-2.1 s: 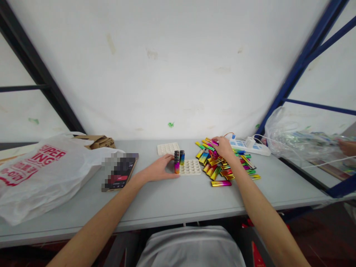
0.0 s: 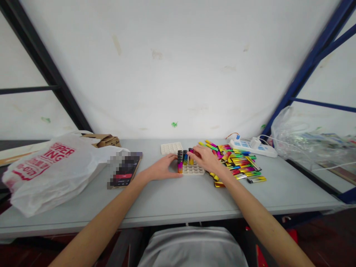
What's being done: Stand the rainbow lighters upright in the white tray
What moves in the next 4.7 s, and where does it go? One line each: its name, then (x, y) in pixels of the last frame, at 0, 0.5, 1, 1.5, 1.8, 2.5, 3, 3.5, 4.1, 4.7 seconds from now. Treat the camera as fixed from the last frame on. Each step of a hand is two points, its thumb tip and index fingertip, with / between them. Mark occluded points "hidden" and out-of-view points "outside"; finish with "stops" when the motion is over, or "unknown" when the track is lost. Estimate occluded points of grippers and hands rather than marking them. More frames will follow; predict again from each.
magenta and gold lighter: (191, 156) (185, 161) stops
green and gold lighter: hidden hidden hidden hidden (218, 168) (206, 142) (200, 148) (200, 150) (203, 149) (198, 155)
right hand: (188, 153)/(194, 158) (183, 162)/(190, 164) (211, 151)/(211, 152) (225, 175)/(217, 174) (219, 172)/(215, 171) (204, 135)/(206, 141) (193, 145)/(190, 149) (192, 148)/(189, 150) (195, 147)/(193, 151) (195, 145)/(199, 160)

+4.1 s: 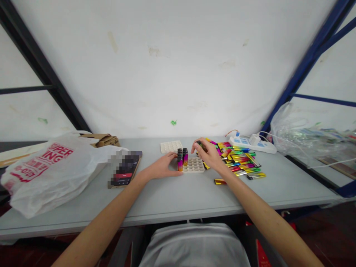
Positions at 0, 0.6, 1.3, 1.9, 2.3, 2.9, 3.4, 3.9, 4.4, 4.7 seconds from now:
green and gold lighter: (202, 147) (198, 153) (198, 150) (187, 161) stops
pink-red and gold lighter: hidden hidden hidden hidden hidden hidden (227, 151) (210, 147) (200, 150) (203, 151)
right hand: (195, 145)/(193, 149) (195, 143)/(199, 158) (198, 140)/(193, 151) (186, 160)/(191, 160) (184, 162)/(190, 163) (224, 145)/(220, 144) (226, 154)/(224, 152) (208, 141)/(206, 145) (194, 143)/(201, 153) (197, 150)/(204, 156)

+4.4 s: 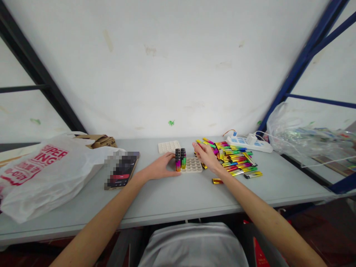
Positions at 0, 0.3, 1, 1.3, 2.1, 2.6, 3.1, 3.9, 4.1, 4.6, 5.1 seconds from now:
pink-red and gold lighter: (197, 150) (201, 151) (192, 165) (187, 165) (181, 166) stops
magenta and gold lighter: (209, 141) (209, 141) (209, 141) (209, 141) (209, 141) (209, 139) (203, 139) (199, 150) (199, 150) (195, 150) (189, 157)
right hand: (192, 143)/(199, 153) (195, 150)/(201, 156) (187, 160)/(195, 165) (185, 164)/(191, 167) (215, 138)/(213, 138) (209, 140)/(209, 140) (203, 134)/(201, 134) (193, 149)/(199, 156) (193, 149)/(198, 156) (189, 148)/(192, 155) (186, 153)/(193, 160)

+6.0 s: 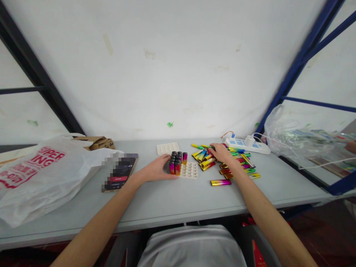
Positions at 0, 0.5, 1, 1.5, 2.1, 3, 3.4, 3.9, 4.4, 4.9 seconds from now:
green and gold lighter: (207, 147) (209, 146) (208, 139) (198, 148) (198, 152) (192, 157) (185, 162) stops
right hand: (210, 148)/(209, 146) (209, 147)/(210, 147) (207, 140)/(209, 136) (197, 142)/(194, 145) (192, 151)/(198, 158) (188, 152)/(194, 158) (184, 159)/(190, 163) (184, 162)/(187, 161) (187, 157)/(191, 161) (199, 147)/(201, 148)

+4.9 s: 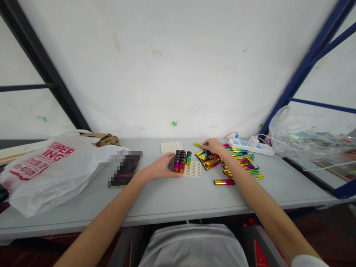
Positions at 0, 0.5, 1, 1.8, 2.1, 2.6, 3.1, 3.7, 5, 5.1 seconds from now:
green and gold lighter: (200, 146) (202, 141) (200, 148) (203, 149) (201, 149) (190, 161) (188, 163) stops
magenta and gold lighter: hidden hidden hidden hidden hidden hidden hidden (213, 152) (206, 151) (205, 149)
right hand: (202, 147)/(204, 148) (203, 140)/(203, 143) (197, 144)/(196, 150) (198, 147)/(203, 155) (196, 147)/(198, 153) (191, 157)/(198, 163) (191, 158)/(197, 164) (211, 151)/(211, 152) (205, 142)/(201, 151) (202, 144)/(202, 153)

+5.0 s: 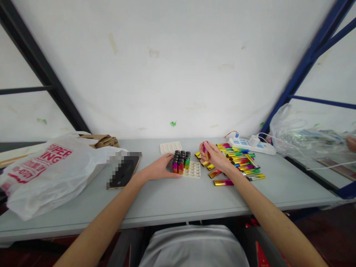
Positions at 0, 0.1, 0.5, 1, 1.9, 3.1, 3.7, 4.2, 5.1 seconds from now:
magenta and gold lighter: (206, 151) (204, 149) (205, 151) (199, 153) (188, 165) stops
blue and gold lighter: hidden hidden hidden hidden (201, 152) (199, 142) (202, 150) (203, 149) (192, 164)
right hand: (204, 142)/(201, 151) (201, 144)/(201, 153) (199, 150)/(205, 158) (196, 151)/(197, 155) (186, 165)/(187, 165) (196, 145)/(197, 148) (194, 147)/(202, 156) (196, 147)/(202, 156) (190, 164)/(199, 169)

